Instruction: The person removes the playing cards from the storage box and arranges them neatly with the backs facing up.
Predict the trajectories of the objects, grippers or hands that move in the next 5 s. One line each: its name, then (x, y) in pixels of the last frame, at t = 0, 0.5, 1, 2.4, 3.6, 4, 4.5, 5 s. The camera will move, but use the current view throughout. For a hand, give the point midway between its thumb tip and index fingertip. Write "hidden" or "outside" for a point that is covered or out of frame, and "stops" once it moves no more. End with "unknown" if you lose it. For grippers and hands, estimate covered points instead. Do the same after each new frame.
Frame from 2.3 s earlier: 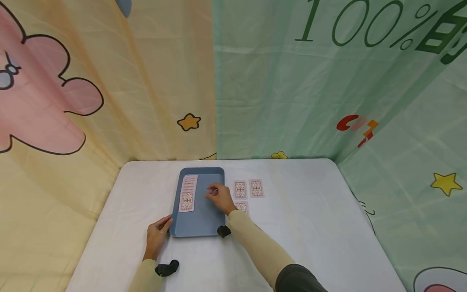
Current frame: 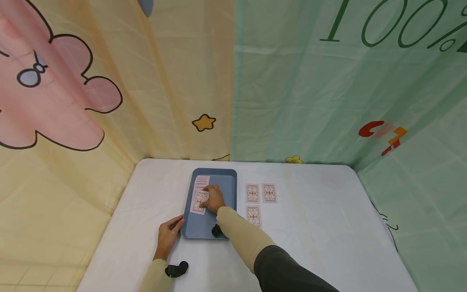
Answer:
red-backed playing card: (199, 203) (201, 202) (206, 200) (254, 208) (272, 216) stops
right hand: (199, 199) (200, 196) (206, 191) (252, 199) (271, 209) (271, 209) (270, 206) (250, 199)

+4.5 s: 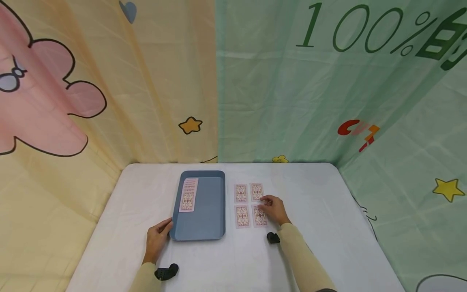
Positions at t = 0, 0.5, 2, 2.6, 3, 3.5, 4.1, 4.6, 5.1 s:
red-backed playing card: (188, 201) (188, 201) (188, 201) (188, 201) (187, 202) (188, 201) (190, 200) (201, 202) (217, 203)
right hand: (258, 205) (239, 198) (196, 191) (188, 196) (187, 199) (187, 199) (192, 193) (199, 193) (216, 194)

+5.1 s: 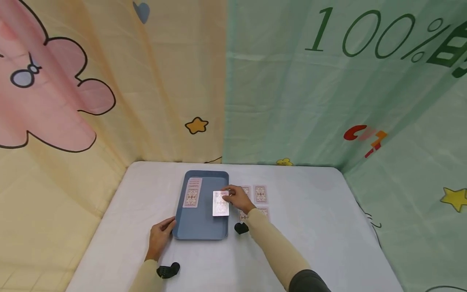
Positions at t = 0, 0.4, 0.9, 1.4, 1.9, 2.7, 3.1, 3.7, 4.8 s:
red-backed playing card: (220, 204) (236, 202) (248, 204) (258, 207) (266, 208) (279, 216) stops
right hand: (219, 195) (235, 194) (247, 196) (258, 199) (267, 200) (280, 207) (281, 210) (281, 210) (267, 202)

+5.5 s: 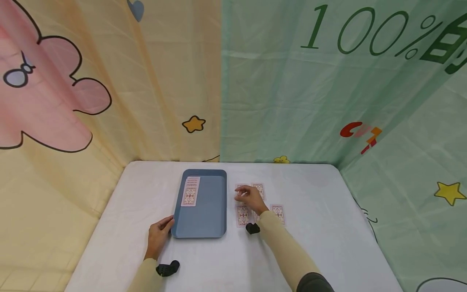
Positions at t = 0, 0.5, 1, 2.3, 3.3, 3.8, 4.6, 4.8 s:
red-backed playing card: (190, 196) (190, 196) (190, 196) (190, 196) (189, 197) (192, 195) (197, 197) (200, 197)
right hand: (234, 196) (217, 191) (205, 191) (191, 191) (189, 195) (191, 193) (197, 189) (199, 188)

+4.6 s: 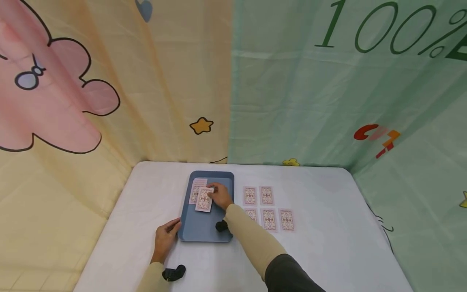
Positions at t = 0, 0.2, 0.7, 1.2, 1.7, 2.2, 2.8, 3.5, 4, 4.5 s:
red-backed playing card: (204, 200) (208, 200) (218, 200) (237, 198) (253, 199) (268, 197) (282, 195) stops
right hand: (204, 191) (207, 191) (217, 191) (236, 189) (254, 189) (269, 188) (284, 187) (285, 188) (284, 188) (282, 184)

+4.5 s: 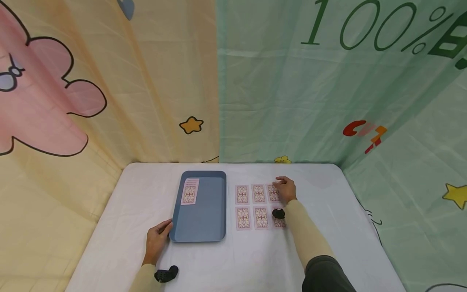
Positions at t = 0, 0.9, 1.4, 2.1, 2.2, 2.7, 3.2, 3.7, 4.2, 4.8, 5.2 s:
right hand: (274, 182) (241, 182) (228, 181) (210, 185) (208, 185) (200, 191) (193, 193) stops

